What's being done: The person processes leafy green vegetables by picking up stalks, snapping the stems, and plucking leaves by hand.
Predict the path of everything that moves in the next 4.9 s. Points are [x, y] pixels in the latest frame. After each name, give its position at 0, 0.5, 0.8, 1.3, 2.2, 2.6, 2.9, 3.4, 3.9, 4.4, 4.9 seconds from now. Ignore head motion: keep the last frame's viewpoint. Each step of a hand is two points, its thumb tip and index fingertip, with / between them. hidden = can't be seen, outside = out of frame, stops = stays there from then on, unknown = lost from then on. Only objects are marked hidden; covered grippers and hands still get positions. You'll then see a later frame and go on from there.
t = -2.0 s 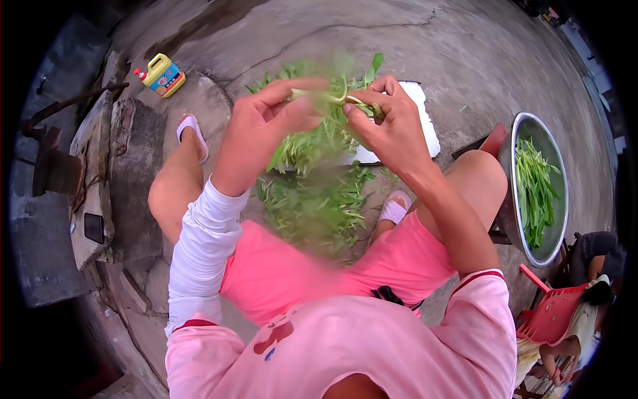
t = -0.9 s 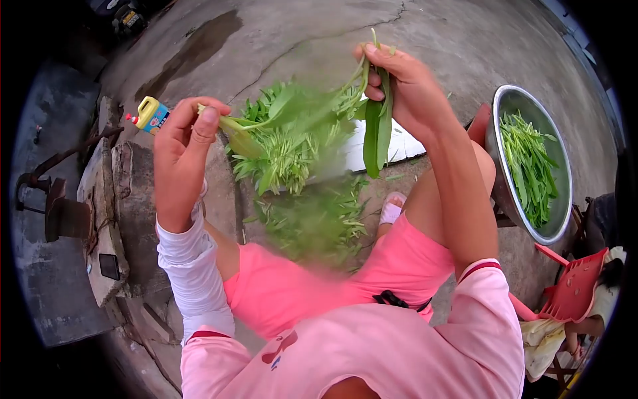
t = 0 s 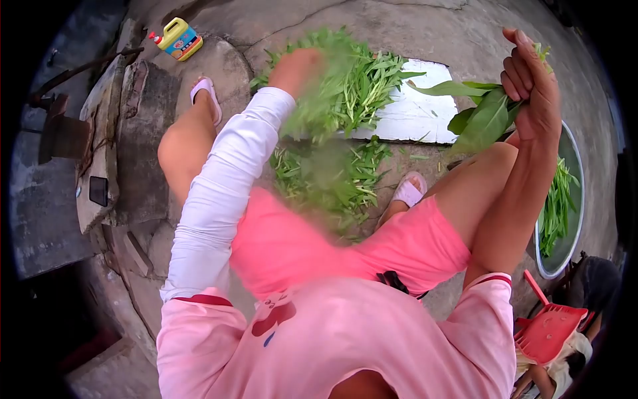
bunch of trimmed leafy greens: [493, 105] [504, 100] [488, 97] [408, 128] [404, 134] [403, 140] [408, 133] [420, 120] [426, 125] [436, 124] [416, 126]
leafy green stalk: hidden hidden [393, 27] [416, 143] [369, 137] [370, 150] [376, 145] [384, 115] [384, 114] [393, 114] [375, 98]
left hand: [325, 69]/[317, 65] [363, 62]/[372, 58] outside [368, 36]/[365, 25] [361, 52]/[370, 58] [360, 45]/[364, 45] [359, 18]/[363, 32] [384, 85]/[381, 80] [375, 75]/[387, 91] [385, 103]/[390, 106] [375, 84]/[372, 92]
right hand: [523, 38]/[503, 33] [510, 40]/[491, 43] [476, 42]/[468, 48] [379, 65]/[370, 70] [382, 70]/[368, 76] [378, 76]/[370, 79] [409, 54]/[403, 58] [407, 40]/[409, 55] [412, 44]/[413, 58] [432, 36]/[424, 49] [394, 61]/[387, 67]

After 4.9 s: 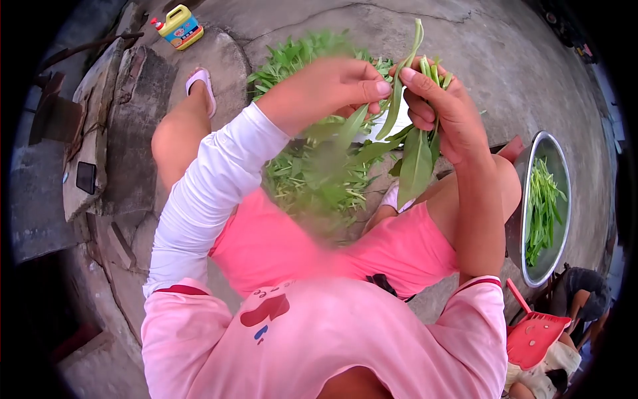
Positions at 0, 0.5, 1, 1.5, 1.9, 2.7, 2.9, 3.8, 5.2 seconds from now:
bunch of trimmed leafy greens: [421, 135] [434, 134] [431, 131] [424, 133] [420, 138] [423, 136] [423, 141] [443, 133] [433, 129]
leafy green stalk: [384, 105] [399, 108] [396, 99] [393, 87] [404, 78] [399, 70] [394, 77] [414, 79] [406, 53]
left hand: [387, 91]/[380, 98] [382, 93]/[390, 94] [388, 115]/[390, 106] [374, 81]/[367, 65] [382, 106]/[405, 100] [371, 81]/[371, 63] [376, 90]/[373, 81] [356, 99]/[367, 79] [360, 65]/[359, 50]
right hand: [407, 71]/[398, 76] [431, 60]/[427, 66] [435, 53]/[427, 67] [403, 71]/[409, 82] [414, 67]/[407, 84] [426, 61]/[418, 76] [424, 61]/[419, 72] [451, 57]/[431, 58] [451, 55]/[428, 52]

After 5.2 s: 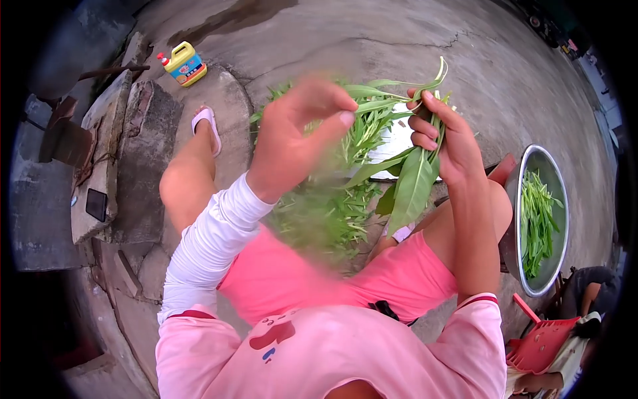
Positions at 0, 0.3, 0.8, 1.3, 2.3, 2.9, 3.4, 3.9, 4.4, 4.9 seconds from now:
bunch of trimmed leafy greens: [419, 165] [423, 163] [404, 177] [409, 173] [376, 173] [478, 149] [466, 157] [394, 166] [378, 183] [389, 176]
leafy green stalk: [389, 100] [397, 112] [375, 142] [380, 152] [361, 177] hidden hidden hidden hidden hidden
leafy green stalk: hidden hidden hidden hidden hidden hidden [334, 97] [355, 146] [343, 165] [368, 150]
left hand: [348, 118]/[347, 104] [313, 107]/[319, 98] [340, 84]/[352, 85] [347, 104]/[359, 94] [374, 126]/[363, 92] [345, 163]/[351, 155] [312, 68]/[312, 67] [337, 82]/[341, 81] [326, 87]/[336, 84] [348, 104]/[356, 97]
right hand: [431, 94]/[410, 93] [426, 98]/[405, 91] [382, 130]/[376, 133] [381, 134]/[378, 138] [378, 116]/[363, 122] [511, 95]/[498, 88] [468, 104]/[456, 101] [372, 119]/[361, 124] [352, 136]/[344, 139] [373, 135]/[367, 135]

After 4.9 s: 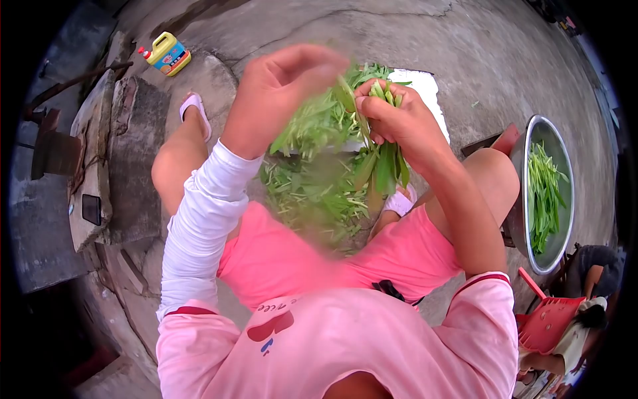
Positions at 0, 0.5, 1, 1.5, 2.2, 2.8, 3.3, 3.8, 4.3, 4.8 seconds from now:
bunch of trimmed leafy greens: [385, 148] [413, 127] [394, 137] [406, 134] [415, 126] [394, 139] [411, 133] [394, 138] stops
leafy green stalk: [359, 120] [384, 110] [350, 111] [369, 132] [385, 114] [357, 130] [386, 121] [370, 108] [369, 115] [379, 118]
left hand: [332, 69]/[341, 62] [313, 97]/[316, 95] [353, 95]/[350, 94] [352, 97]/[368, 116] [337, 87]/[334, 76] [353, 95]/[361, 105] [352, 113]/[357, 111] [370, 120]/[358, 109] [356, 104]/[356, 103] [352, 101]/[360, 109]
right hand: [363, 103]/[357, 104] [414, 61]/[398, 62] [384, 71]/[365, 76] [391, 71]/[377, 75] [408, 58]/[397, 60] [375, 80]/[376, 86] [400, 69]/[397, 79] [377, 71]/[377, 82] [376, 78]/[382, 86] [379, 77]/[379, 80]

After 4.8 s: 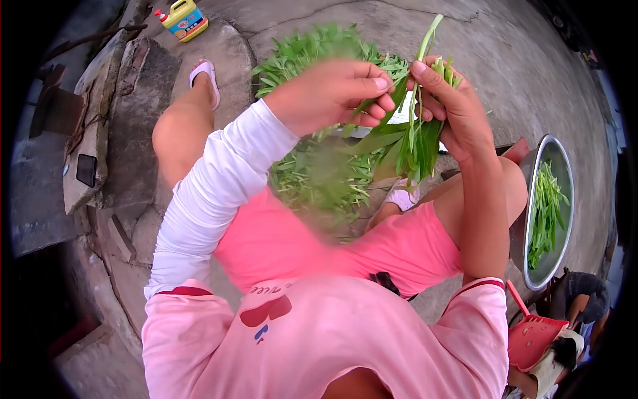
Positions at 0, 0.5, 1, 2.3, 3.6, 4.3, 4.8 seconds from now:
bunch of trimmed leafy greens: [427, 130] [423, 130] [436, 121] [429, 128] [440, 120] [431, 123] [417, 130]
leafy green stalk: [411, 105] [411, 105] [416, 94] [409, 103] [412, 95] [420, 83] [396, 98]
left hand: [388, 83]/[392, 93] [387, 87]/[396, 97] [392, 88]/[387, 81] [388, 107]/[391, 110] [380, 96]/[379, 102] [391, 119]/[423, 108] [380, 58]/[370, 54]
right hand: [418, 64]/[415, 68] [423, 61]/[418, 67] [437, 57]/[431, 65] [432, 61]/[419, 64] [446, 55]/[440, 61] [440, 52]/[431, 61] [406, 67]/[404, 75]

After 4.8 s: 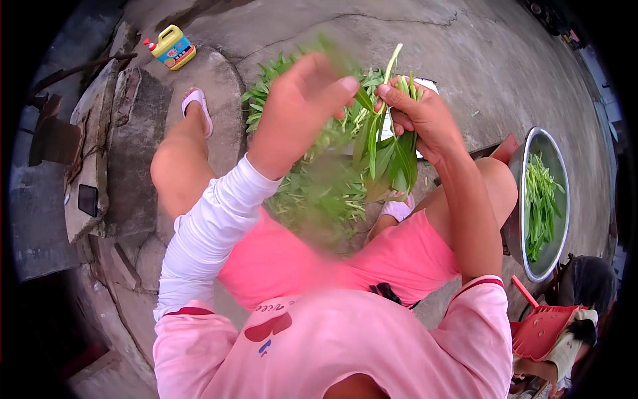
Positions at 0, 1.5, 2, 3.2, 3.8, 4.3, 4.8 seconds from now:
bunch of trimmed leafy greens: [399, 145] [412, 140] [404, 148] [391, 166] [391, 163] [412, 151] [397, 148]
leafy green stalk: [375, 118] [396, 115] [395, 120] [362, 130] [356, 133] [393, 116] [395, 116]
left hand: [354, 83]/[346, 79] [372, 140]/[386, 132] [374, 139]/[393, 133] [354, 85]/[344, 81] [361, 89]/[356, 80] [361, 148]/[380, 131] [392, 137]/[405, 122]
right hand: [383, 86]/[381, 93] [403, 76]/[399, 81] [395, 80]/[393, 86] [382, 91]/[375, 99] [379, 90]/[375, 100] [410, 73]/[400, 80] [393, 81]/[384, 91]

